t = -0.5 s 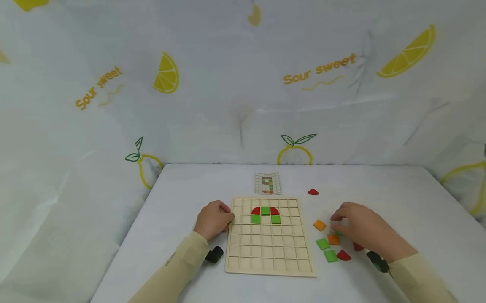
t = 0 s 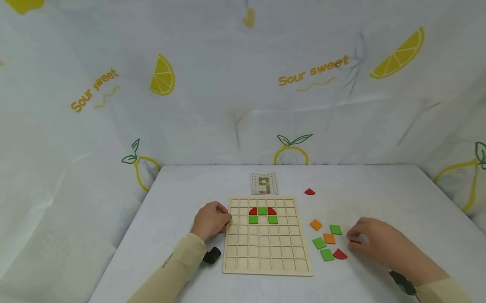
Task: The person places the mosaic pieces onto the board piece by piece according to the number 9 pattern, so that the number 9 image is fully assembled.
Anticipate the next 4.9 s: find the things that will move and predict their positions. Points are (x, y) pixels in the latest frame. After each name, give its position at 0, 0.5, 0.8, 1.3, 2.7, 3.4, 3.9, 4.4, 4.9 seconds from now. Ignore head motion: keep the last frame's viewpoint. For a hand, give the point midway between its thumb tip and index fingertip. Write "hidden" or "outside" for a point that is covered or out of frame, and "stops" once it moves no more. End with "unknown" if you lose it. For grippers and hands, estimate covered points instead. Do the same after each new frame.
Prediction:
red quarter-circle mosaic piece: (355, 241) (354, 242) (352, 239) (354, 240) (273, 216) (253, 224) (252, 226) stops
right hand: (356, 246) (357, 246) (357, 244) (359, 244) (282, 224) (261, 231) (260, 232) (261, 232) (288, 226)

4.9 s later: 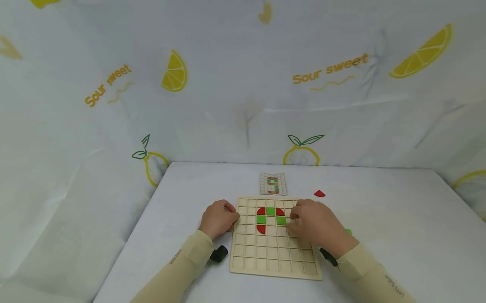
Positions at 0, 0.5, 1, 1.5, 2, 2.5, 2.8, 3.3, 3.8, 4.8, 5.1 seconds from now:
green square mosaic piece: (349, 232) (347, 233) (346, 233) (346, 233) (342, 230) (307, 220) (286, 219) (275, 225) (272, 228) stops
right hand: (297, 228) (332, 230) (356, 235) (356, 238) (351, 234) (315, 224) (293, 223) (283, 230) (281, 232) (319, 227) (343, 238)

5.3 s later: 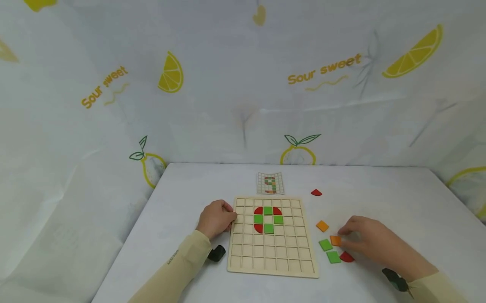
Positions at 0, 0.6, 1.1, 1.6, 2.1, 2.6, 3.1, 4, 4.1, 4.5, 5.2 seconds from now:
orange square mosaic piece: (336, 241) (334, 237) (313, 225) (288, 223) (280, 228) stops
right hand: (345, 242) (342, 242) (320, 231) (295, 229) (288, 232) (289, 233) (287, 233) (288, 233) (288, 233) (307, 230) (335, 247)

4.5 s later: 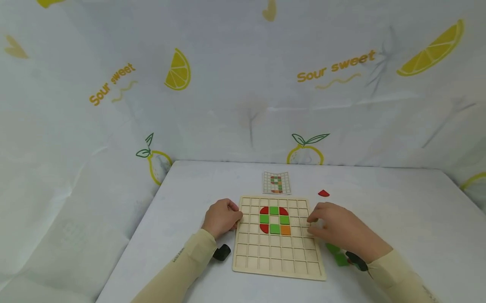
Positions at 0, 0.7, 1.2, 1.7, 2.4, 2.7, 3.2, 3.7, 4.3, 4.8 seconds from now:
green square mosaic piece: (333, 248) (333, 248) (331, 246) (323, 240) (293, 239) (289, 240) stops
right hand: (314, 232) (343, 250) (339, 250) (332, 245) (302, 245) (297, 246) (295, 247) (295, 245) (320, 251) (350, 267)

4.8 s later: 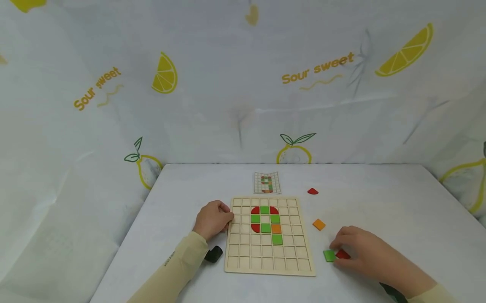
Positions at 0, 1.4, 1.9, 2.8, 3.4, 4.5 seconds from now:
green square mosaic piece: (330, 255) (293, 243) (278, 248) stops
right hand: (339, 261) (301, 250) (286, 254) (285, 256) (303, 254) (356, 261)

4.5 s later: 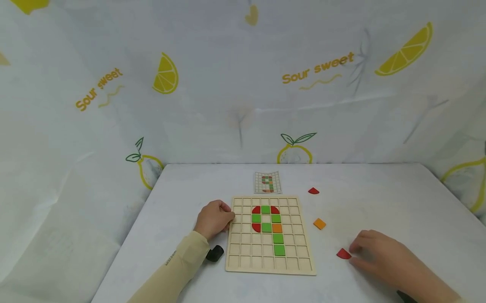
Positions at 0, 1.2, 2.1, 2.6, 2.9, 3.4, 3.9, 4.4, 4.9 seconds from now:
red quarter-circle mosaic piece: (343, 254) (324, 249) (324, 249) (323, 250) (318, 249) (305, 248) (304, 249) (302, 248) (302, 252)
right hand: (357, 260) (332, 256) (331, 256) (330, 257) (326, 255) (327, 251) (314, 253) (309, 251) (310, 251)

